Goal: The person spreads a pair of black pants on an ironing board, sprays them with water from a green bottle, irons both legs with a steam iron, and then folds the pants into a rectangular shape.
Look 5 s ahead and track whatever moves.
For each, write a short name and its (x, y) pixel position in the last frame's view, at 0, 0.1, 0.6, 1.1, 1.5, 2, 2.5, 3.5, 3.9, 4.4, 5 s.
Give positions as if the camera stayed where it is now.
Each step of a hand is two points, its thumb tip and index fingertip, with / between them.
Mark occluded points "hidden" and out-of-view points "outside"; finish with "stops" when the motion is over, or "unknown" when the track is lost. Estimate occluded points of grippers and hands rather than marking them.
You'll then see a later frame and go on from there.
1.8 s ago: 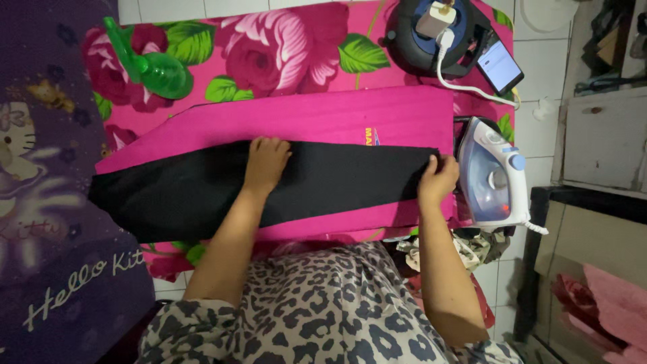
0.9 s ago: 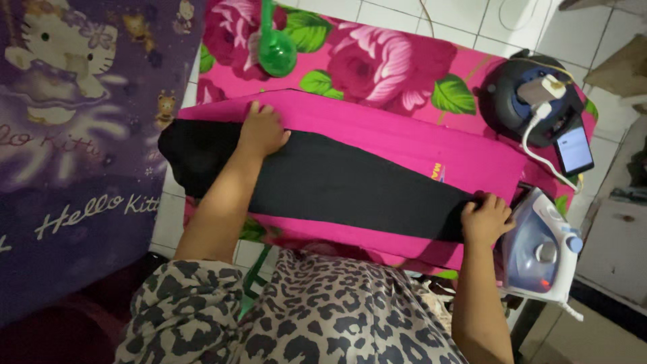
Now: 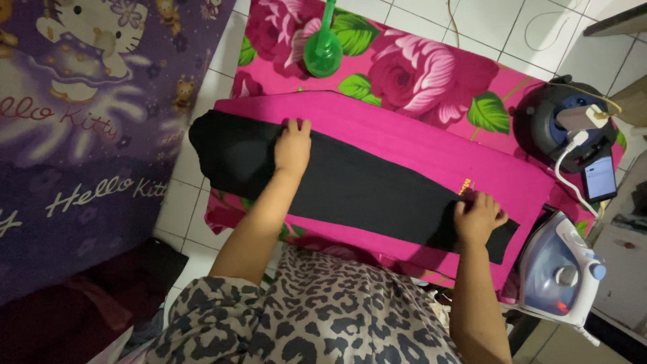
black pants: (339, 182) (336, 183) (340, 179) (369, 174) (375, 178) (381, 162) (377, 176) (379, 176) (381, 183) (382, 182) (377, 180)
left hand: (305, 139)/(303, 127) (307, 127)/(301, 121) (315, 127)/(318, 120) (340, 121)/(341, 112) (364, 192)/(371, 166) (368, 196)/(378, 168) (360, 185)/(361, 163) (380, 147)/(390, 137) (394, 150)/(397, 143) (397, 154)/(401, 147) (358, 132)/(356, 125)
right hand: (463, 203)/(473, 197) (466, 203)/(473, 198) (484, 198)/(490, 203) (483, 182)/(491, 174) (370, 138)/(373, 128) (351, 126)/(354, 115) (354, 153)/(353, 136) (393, 222)/(399, 213) (397, 230)/(401, 229) (446, 195)/(448, 192) (466, 182)/(472, 179)

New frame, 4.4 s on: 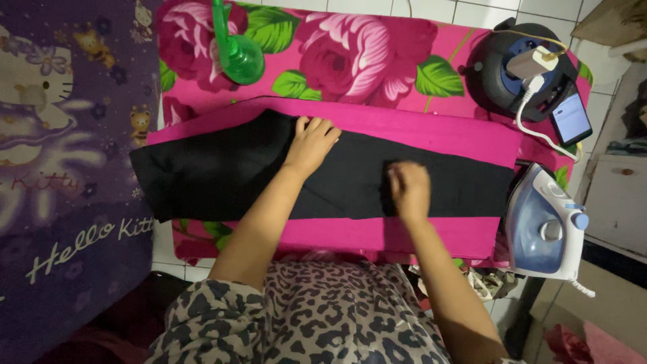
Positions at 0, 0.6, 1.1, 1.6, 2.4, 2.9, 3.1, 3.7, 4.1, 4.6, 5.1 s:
black pants: (326, 174) (323, 173) (318, 175) (316, 171) (324, 170) (332, 165) (328, 169) (314, 160) (321, 167) (317, 165) (306, 161)
green spray bottle: (239, 54) (239, 54) (239, 54) (239, 54) (239, 54) (239, 54) (239, 54) (243, 61) (225, 79) (270, 239) (396, 270)
left hand: (336, 142)/(337, 133) (292, 128)/(288, 122) (260, 173)/(246, 152) (170, 192)/(153, 173) (147, 202)/(148, 194) (147, 180)/(155, 178) (145, 174)/(157, 169) (155, 179)/(144, 171) (157, 176)/(156, 179) (136, 185)/(119, 177) (218, 183)/(203, 166)
right hand: (392, 172)/(393, 169) (415, 153)/(419, 148) (359, 181)/(356, 159) (343, 189)/(341, 166) (341, 196)/(348, 177) (346, 196)/(358, 177) (325, 176)/(336, 155) (225, 70)/(234, 25) (207, 94)/(207, 59) (237, 204)/(247, 190) (418, 233)/(431, 224)

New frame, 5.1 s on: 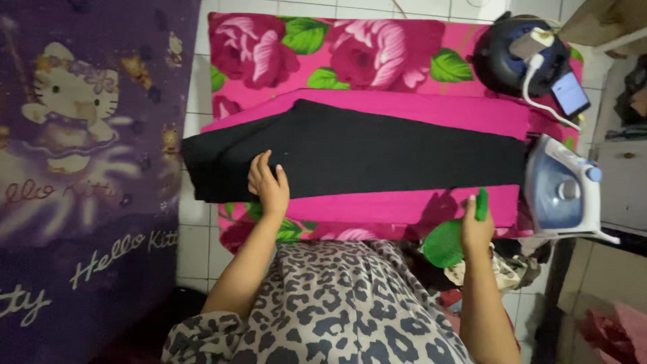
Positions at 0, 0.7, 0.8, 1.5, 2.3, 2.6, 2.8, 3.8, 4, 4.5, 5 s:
green spray bottle: (451, 239) (458, 66) (455, 66) stops
blue and white steam iron: (563, 188) (563, 188) (563, 188) (563, 188) (563, 188) (566, 190) (567, 187) (551, 169) (534, 162) (508, 159) (488, 159)
left hand: (281, 167)/(268, 151) (380, 195)/(381, 169) (387, 199)/(388, 173) (416, 188)/(433, 168) (426, 195)/(442, 172) (428, 196)/(441, 171) (418, 183)/(422, 156) (408, 184)/(406, 153) (408, 183)/(406, 153) (408, 184)/(406, 153) (404, 180)/(402, 150)
right hand: (472, 197)/(480, 190) (472, 52)/(507, 30) (466, 48)/(499, 28) (523, 152)/(534, 152) (567, 161)/(594, 153) (578, 184)/(605, 188) (578, 179)/(601, 189) (557, 158)/(582, 155) (541, 166)/(561, 149) (516, 163)/(527, 148) (496, 163)/(509, 146)

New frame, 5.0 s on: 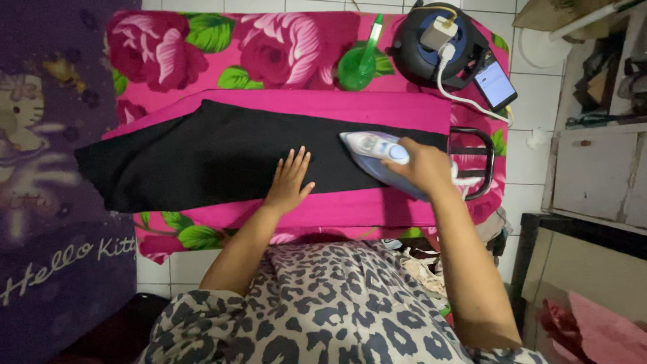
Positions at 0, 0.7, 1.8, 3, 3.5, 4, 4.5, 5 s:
black pants: (261, 157) (261, 157) (261, 157) (261, 157) (261, 157) (258, 165) (277, 144) (274, 156)
blue and white steam iron: (389, 159) (306, 159) (247, 176) (263, 139) (198, 143) (182, 143) (132, 168) (143, 203)
left hand: (313, 184)/(306, 154) (248, 196)/(231, 171) (206, 209)/(200, 184) (201, 209)/(194, 184) (196, 211)/(185, 185) (138, 199)/(114, 185) (120, 188)/(129, 192) (111, 189)/(117, 190)
right hand: (384, 164)/(398, 146) (305, 171)/(311, 150) (252, 190)/(256, 172) (267, 139)/(279, 118) (207, 153)/(208, 129) (190, 147)/(200, 125) (140, 177)/(148, 155) (154, 219)/(153, 200)

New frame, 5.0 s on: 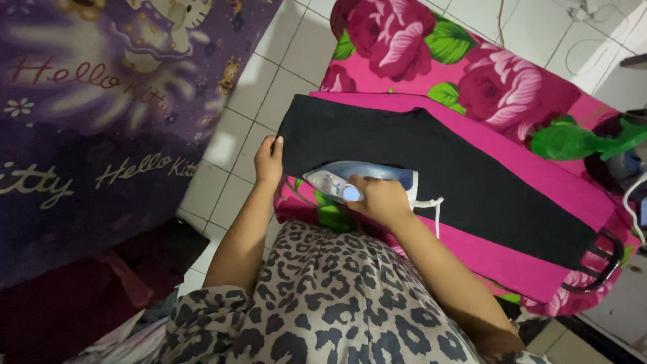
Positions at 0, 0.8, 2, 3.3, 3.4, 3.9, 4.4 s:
blue and white steam iron: (356, 186) (423, 177) (466, 184) (617, 286) (620, 291) (609, 292) (600, 283)
left hand: (280, 138)/(279, 139) (287, 139)/(273, 127) (347, 168)/(349, 139) (492, 235)/(512, 215) (495, 237)/(514, 217) (492, 235)/(510, 214) (404, 188)/(405, 162)
right hand: (348, 202)/(352, 182) (421, 183)/(436, 169) (470, 179)/(489, 181) (639, 283)/outside (643, 287)/outside (633, 290)/outside (505, 246)/(527, 230)

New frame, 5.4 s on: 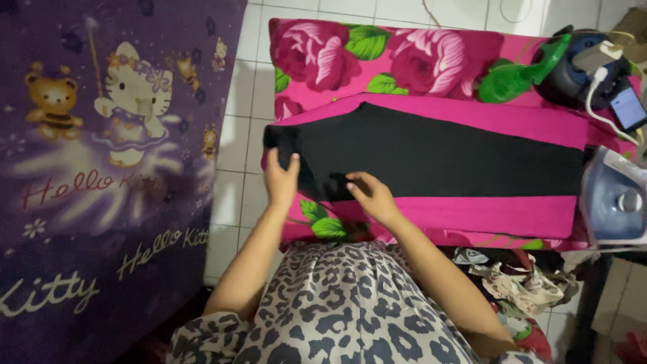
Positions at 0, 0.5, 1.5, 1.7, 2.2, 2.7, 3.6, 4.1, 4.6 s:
black pants: (404, 154) (455, 152) (490, 157) (495, 159) (435, 161) (399, 114) (400, 158) (436, 167) (430, 174)
left hand: (295, 156)/(279, 149) (449, 212)/(464, 181) (425, 165)/(410, 158) (431, 175)/(428, 170) (398, 145)/(397, 137) (507, 169)/(506, 153) (349, 152)/(325, 144) (382, 166)/(363, 157) (374, 172)/(353, 166)
right hand: (350, 187)/(350, 178) (473, 161)/(473, 152) (504, 164)/(499, 144) (449, 166)/(431, 151) (429, 128)/(426, 117) (521, 87)/(531, 77) (496, 172)/(495, 173) (524, 189)/(528, 192) (537, 179)/(529, 186)

